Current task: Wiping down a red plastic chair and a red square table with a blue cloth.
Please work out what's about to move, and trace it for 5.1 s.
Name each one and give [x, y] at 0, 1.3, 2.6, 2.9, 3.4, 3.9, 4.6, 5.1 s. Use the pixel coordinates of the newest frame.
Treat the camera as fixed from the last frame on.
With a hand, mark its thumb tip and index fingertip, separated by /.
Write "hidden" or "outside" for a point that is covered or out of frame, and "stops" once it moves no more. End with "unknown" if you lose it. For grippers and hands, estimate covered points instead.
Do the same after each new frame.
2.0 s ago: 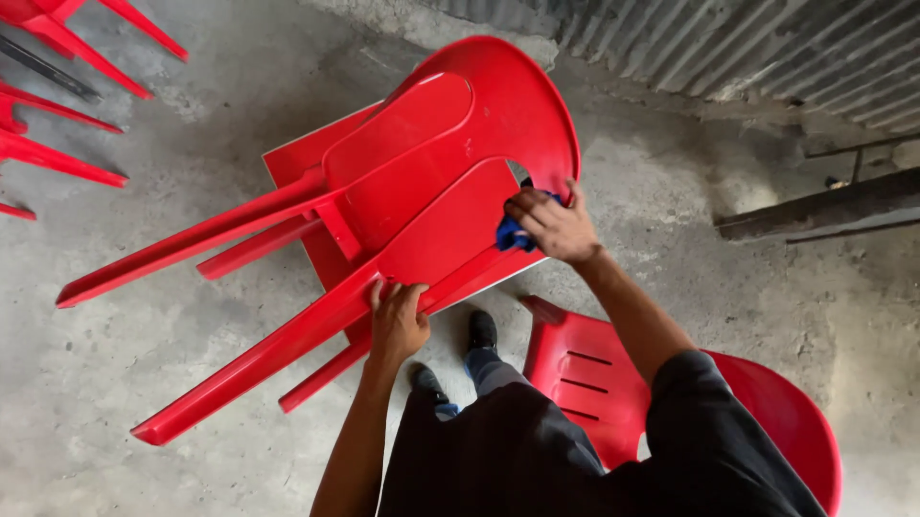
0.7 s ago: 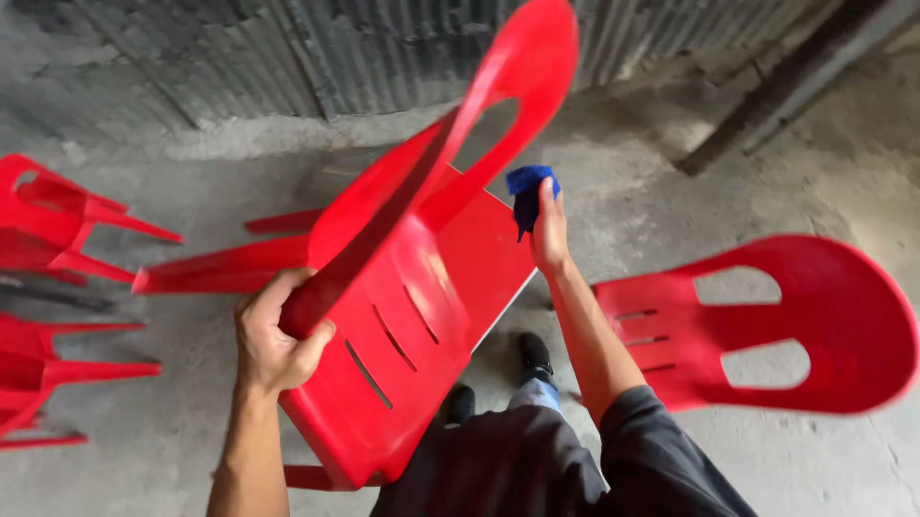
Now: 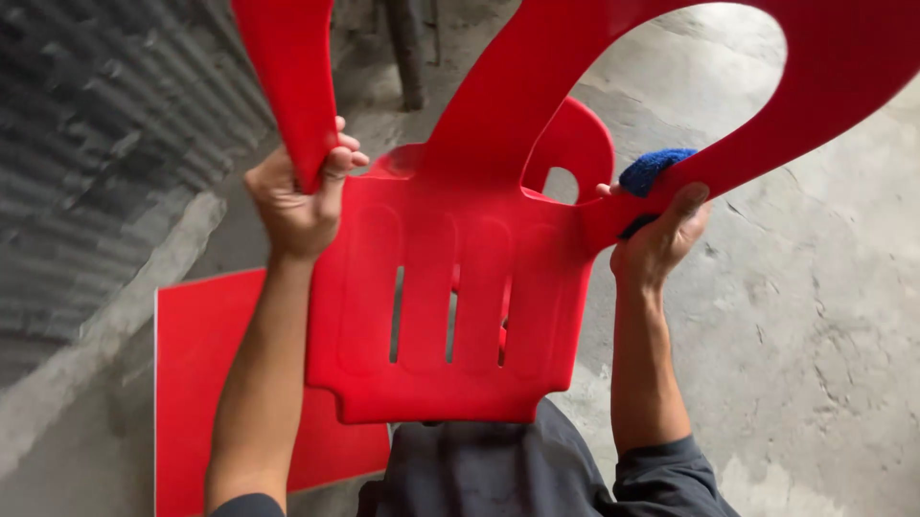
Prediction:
red plastic chair: [467, 194] [525, 182] stops
blue cloth: [654, 175] [495, 253] [441, 478] [416, 462] [362, 457] [265, 481] [246, 406] [245, 355]
left hand: [344, 147]/[341, 134] [504, 264]/[494, 236] [464, 484]/[460, 489] [406, 507]/outside [386, 460]/[363, 474] [277, 483]/[254, 499] [247, 406]/[222, 417] [234, 358]/[209, 363]
right hand: [705, 193]/[676, 169] [509, 268]/[502, 244] [444, 436]/[438, 433] [388, 438]/[391, 427] [387, 454]/[362, 458] [281, 478]/[252, 492] [249, 405]/[221, 408] [240, 351]/[216, 341]

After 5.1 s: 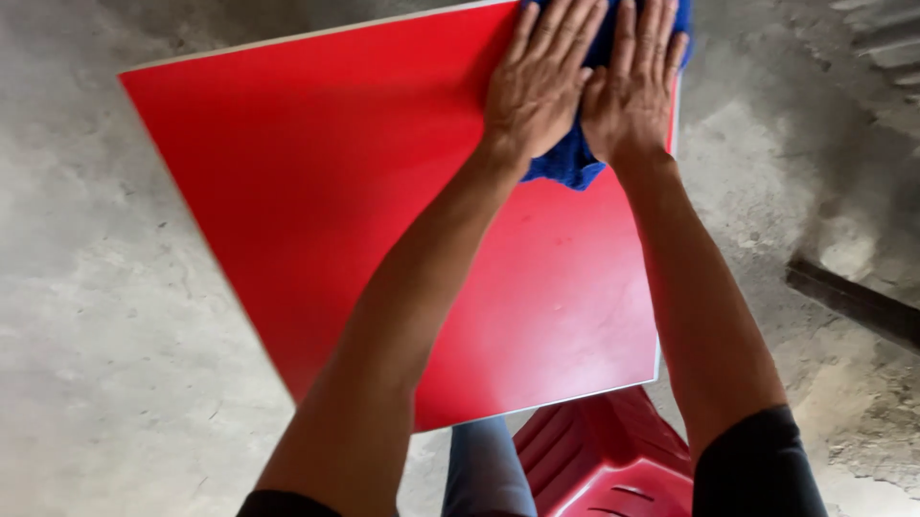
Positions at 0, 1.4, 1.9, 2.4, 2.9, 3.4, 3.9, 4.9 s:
blue cloth: [592, 86] [574, 172] [282, 234] [416, 221] [554, 277] [380, 290] [313, 360] [325, 343]
left hand: [596, 66]/outside [564, 197]/[567, 139] [295, 272]/[248, 243] [422, 255]/[384, 213] [541, 309]/[548, 265] [369, 348]/[350, 312] [292, 376]/[245, 351] [328, 377]/[302, 343]
right hand: [602, 73]/[639, 6] [566, 194]/[601, 140] [289, 271]/[256, 227] [424, 248]/[417, 199] [545, 304]/[582, 268] [373, 340]/[387, 297] [344, 359]/[345, 320] [317, 384]/[299, 349]

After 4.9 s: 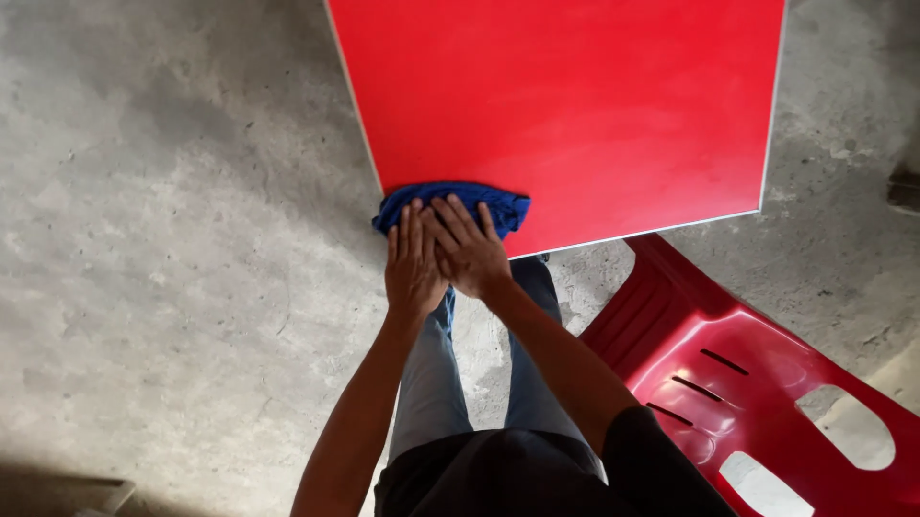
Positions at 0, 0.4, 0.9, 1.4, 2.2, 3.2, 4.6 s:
blue cloth: [450, 211] [580, 162] [693, 141] [455, 200] outside outside [558, 111]
left hand: [447, 249]/[427, 210] [571, 206]/[569, 153] [664, 180]/[689, 130] [461, 244]/[441, 200] outside [520, 4]/outside [534, 165]/[546, 101]
right hand: [437, 254]/[426, 211] [571, 207]/[582, 157] [665, 179]/[699, 138] [459, 248]/[455, 197] outside outside [525, 155]/[560, 103]

